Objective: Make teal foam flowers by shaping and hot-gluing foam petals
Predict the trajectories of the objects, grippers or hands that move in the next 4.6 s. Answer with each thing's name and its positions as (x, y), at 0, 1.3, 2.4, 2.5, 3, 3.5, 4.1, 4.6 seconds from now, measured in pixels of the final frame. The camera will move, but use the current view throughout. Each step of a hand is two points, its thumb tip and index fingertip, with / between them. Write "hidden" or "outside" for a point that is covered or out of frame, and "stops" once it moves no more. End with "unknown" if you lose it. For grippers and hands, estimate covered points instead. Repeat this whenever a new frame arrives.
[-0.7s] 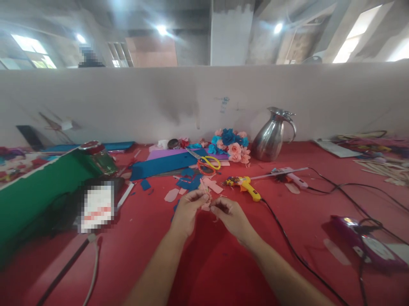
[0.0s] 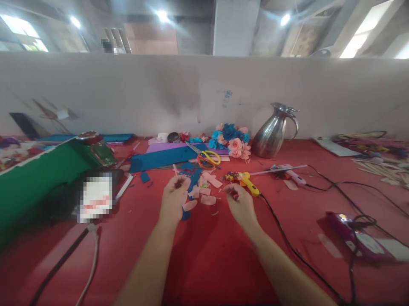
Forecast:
pink foam piece: (208, 200) (209, 196) (211, 191) (212, 191) (215, 196) (216, 197) (213, 202) (213, 202)
thin pink stick: (175, 170) hidden (197, 178) (196, 178) (196, 179) (166, 172) (140, 176) hidden
left hand: (191, 179)/(187, 182) (210, 199)/(211, 193) (211, 192)/(208, 192) (212, 197)/(210, 190) (213, 194)/(211, 193) (178, 177)/(178, 186) (156, 179)/(157, 179) unknown
right hand: (230, 196)/(224, 192) (214, 200)/(217, 205) (215, 195)/(216, 197) (219, 191)/(219, 195) (221, 190)/(220, 194) (221, 193)/(221, 196) (218, 195)/(217, 199) (218, 195)/(219, 201)

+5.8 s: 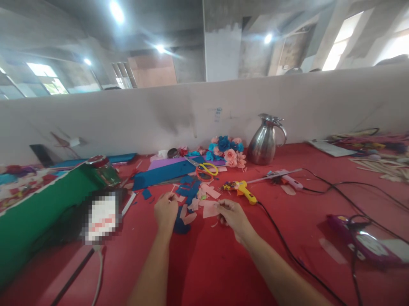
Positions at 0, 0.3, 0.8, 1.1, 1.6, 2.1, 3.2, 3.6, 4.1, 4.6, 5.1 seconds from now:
teal foam petal: hidden hidden hidden hidden hidden hidden hidden (191, 190) (205, 196) stops
pink foam piece: (210, 209) (211, 207) (212, 194) (212, 194) (212, 194) (212, 194) (212, 194) hidden hidden hidden hidden
thin pink stick: (173, 190) (173, 191) (173, 192) (165, 193) (153, 194) (172, 184) (166, 183) (164, 183) (181, 181) (183, 183) (190, 183)
right hand: (215, 205)/(217, 209) (216, 204)/(218, 208) (218, 205)/(218, 197) (214, 208)/(212, 208) (212, 214)/(209, 214) (210, 224)/(202, 225) (209, 225)/(200, 225) (205, 207)/(201, 197) (211, 196)/(213, 198) (208, 201)/(210, 202) (209, 199)/(210, 202)

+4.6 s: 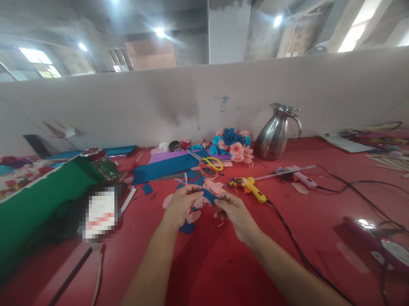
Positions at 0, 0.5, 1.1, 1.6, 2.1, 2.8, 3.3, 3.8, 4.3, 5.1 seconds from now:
thin pink stick: (186, 179) (193, 180) (191, 180) (192, 182) (194, 181) (189, 180) (192, 180) (198, 183) (197, 181) (193, 181)
left hand: (206, 193)/(204, 191) (211, 197)/(207, 191) (210, 195)/(207, 192) (210, 197)/(208, 191) (215, 197)/(211, 192) (212, 192)/(209, 191) (211, 194)/(209, 194) (218, 197)/(216, 196) (216, 194)/(212, 193) (213, 193)/(210, 194)
right hand: (214, 201)/(216, 201) (215, 198)/(216, 201) (215, 199)/(214, 202) (217, 200)/(216, 203) (216, 197)/(217, 193) (217, 194)/(219, 202) (221, 195)/(220, 192) (217, 202)/(215, 198) (218, 200)/(218, 199) (219, 197)/(218, 199)

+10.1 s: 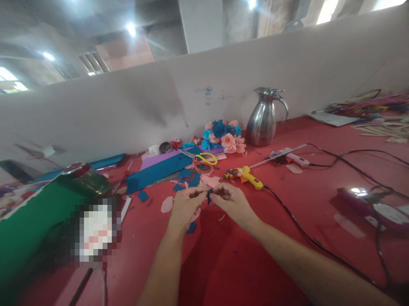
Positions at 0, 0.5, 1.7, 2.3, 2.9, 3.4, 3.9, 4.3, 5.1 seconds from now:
yellow hot glue gun: (246, 175) (246, 175) (246, 175) (247, 175) (252, 169) (241, 198) (234, 202) stops
teal foam petal: (209, 196) (209, 201) (209, 208) (207, 208) (207, 210) (211, 208) stops
thin pink stick: (187, 186) (191, 184) (191, 182) (193, 184) (195, 186) hidden hidden hidden hidden
left hand: (209, 192)/(209, 192) (212, 193)/(213, 192) (211, 198)/(208, 195) (208, 200)/(205, 195) (208, 202)/(204, 201) (208, 200)/(205, 202) (210, 202)/(207, 203) (210, 208)/(209, 203) (208, 208)/(207, 207)
right hand: (212, 197)/(213, 196) (213, 195)/(213, 196) (212, 204)/(212, 195) (253, 182)/(254, 177) (248, 172)/(246, 176) (238, 206)/(246, 213) (232, 209)/(244, 216) stops

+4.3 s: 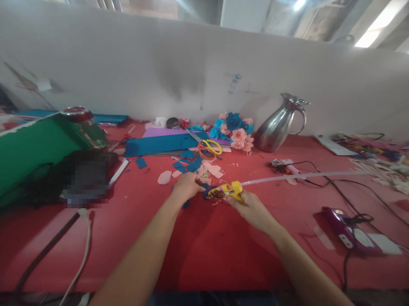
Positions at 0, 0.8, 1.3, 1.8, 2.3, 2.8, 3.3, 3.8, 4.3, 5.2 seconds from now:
yellow hot glue gun: (233, 190) (234, 191) (235, 190) (235, 190) (232, 192) (231, 194) (236, 188) (239, 189) (248, 170) (266, 173)
teal foam petal: (206, 191) (206, 191) (206, 191) (206, 192) (206, 192) (208, 193) (206, 191) (206, 192) (209, 187) (228, 168)
left hand: (205, 191)/(205, 186) (203, 191)/(202, 190) (204, 192)/(204, 189) (203, 191)/(202, 189) (203, 191)/(203, 189) (203, 191)/(202, 189) (203, 191)/(202, 188) (203, 191)/(202, 188) (206, 185)/(202, 186) (217, 172)/(217, 171)
right hand: (227, 198)/(237, 207) (230, 197)/(239, 206) (232, 198)/(242, 208) (233, 197)/(241, 207) (230, 199)/(234, 203) (227, 200)/(233, 206) (233, 197)/(238, 203) (237, 196)/(244, 205) (240, 172)/(242, 171) (235, 163)/(231, 165)

